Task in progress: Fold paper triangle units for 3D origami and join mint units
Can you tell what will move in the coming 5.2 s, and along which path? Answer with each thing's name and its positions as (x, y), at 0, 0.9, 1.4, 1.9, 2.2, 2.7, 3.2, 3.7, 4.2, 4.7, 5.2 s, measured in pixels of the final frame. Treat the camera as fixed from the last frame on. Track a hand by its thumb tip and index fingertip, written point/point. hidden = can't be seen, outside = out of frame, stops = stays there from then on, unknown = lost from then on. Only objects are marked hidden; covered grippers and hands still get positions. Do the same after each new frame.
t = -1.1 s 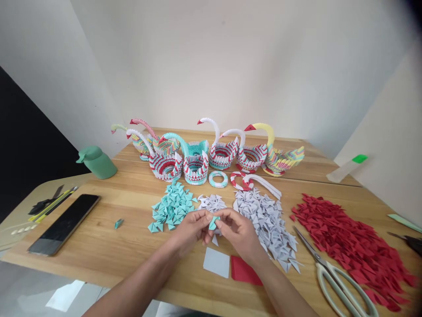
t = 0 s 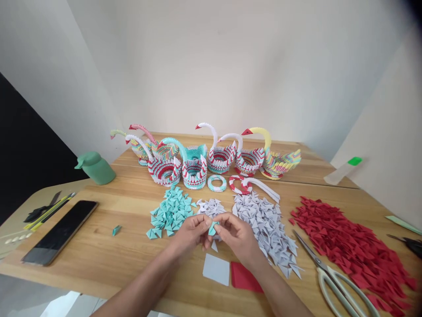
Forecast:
left hand: (213, 219)/(210, 232) (214, 227)/(216, 227) (214, 223)/(214, 228) (214, 223)/(215, 228) (214, 226)/(216, 228) (214, 224)/(214, 228) (213, 224)/(212, 229) (212, 224)/(213, 229) (212, 223)/(213, 226) (213, 221)/(211, 221) (211, 228)/(221, 218)

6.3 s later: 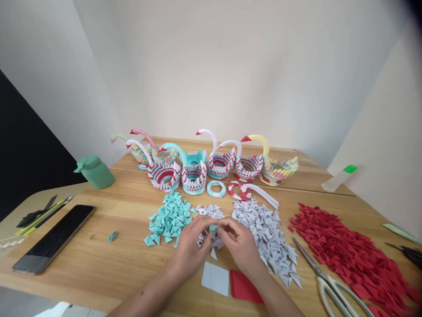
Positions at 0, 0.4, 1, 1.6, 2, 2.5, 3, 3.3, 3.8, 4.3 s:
left hand: (211, 232)/(220, 224) (213, 230)/(220, 225) (208, 225)/(209, 234) (213, 226)/(213, 233) (215, 228)/(212, 229) (217, 230)/(218, 225) (214, 230)/(216, 231) (213, 229)/(213, 235) stops

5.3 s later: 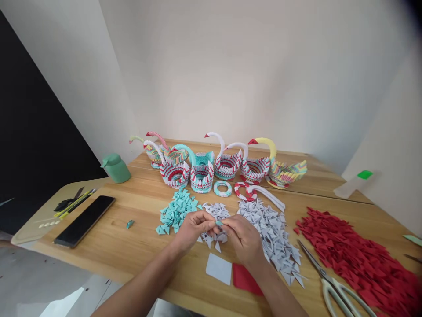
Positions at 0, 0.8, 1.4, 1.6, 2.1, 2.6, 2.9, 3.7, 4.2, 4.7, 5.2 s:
mint paper triangle unit: (218, 224) (128, 221) (122, 218) (123, 218) (124, 221) (125, 224) stops
mint paper triangle unit: hidden hidden hidden hidden hidden hidden (160, 227) (203, 230) (221, 220) (223, 216) (219, 222)
left hand: (217, 222)/(214, 226) (123, 221)/(126, 222) (116, 224)/(119, 218) (118, 221)/(122, 213) (122, 224)/(128, 223) (140, 230)/(144, 225) (160, 230)/(161, 224) (204, 235)/(202, 230) (227, 221)/(222, 219) (223, 214)/(223, 220) (221, 212)/(217, 226)
right hand: (225, 224)/(220, 226) (221, 224)/(218, 224) (221, 226)/(217, 225) (220, 228)/(216, 226) (219, 228)/(216, 227) (217, 230)/(215, 228) (217, 230)/(214, 229) (217, 229)/(212, 228) (225, 217)/(224, 218) (226, 217)/(225, 217) (222, 221)/(221, 227)

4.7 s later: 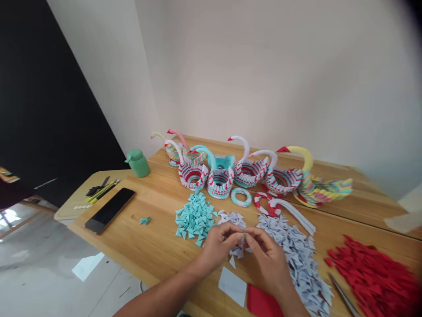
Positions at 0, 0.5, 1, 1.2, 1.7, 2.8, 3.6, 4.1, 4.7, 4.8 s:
mint paper triangle unit: (243, 233) (238, 240) (240, 242) (242, 237) (240, 234) (241, 234) (243, 239) (241, 242) (243, 242) (242, 238)
left hand: (244, 233)/(243, 238) (242, 231)/(236, 243) (242, 234)/(236, 246) (248, 244)/(240, 242) (241, 233)/(235, 238) (240, 237)/(239, 243) (244, 236)/(238, 244) (241, 234)/(235, 244) (244, 238)/(238, 242) (248, 243)/(240, 239)
right hand: (246, 235)/(244, 232) (243, 240)/(241, 246) (244, 242)/(236, 235) (247, 239)/(242, 227) (244, 238)/(240, 233) (248, 240)/(241, 234) (247, 240)/(239, 232) (244, 241)/(238, 236) stops

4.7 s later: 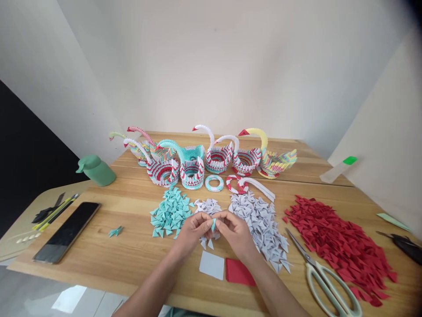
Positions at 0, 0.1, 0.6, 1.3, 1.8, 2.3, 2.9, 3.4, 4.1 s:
left hand: (214, 220)/(211, 225) (217, 224)/(212, 222) (215, 226)/(214, 215) (212, 220)/(211, 220) (212, 219)/(212, 223) (211, 220)/(212, 225) (211, 221)/(211, 226) (210, 217)/(207, 224) (211, 219)/(208, 226)

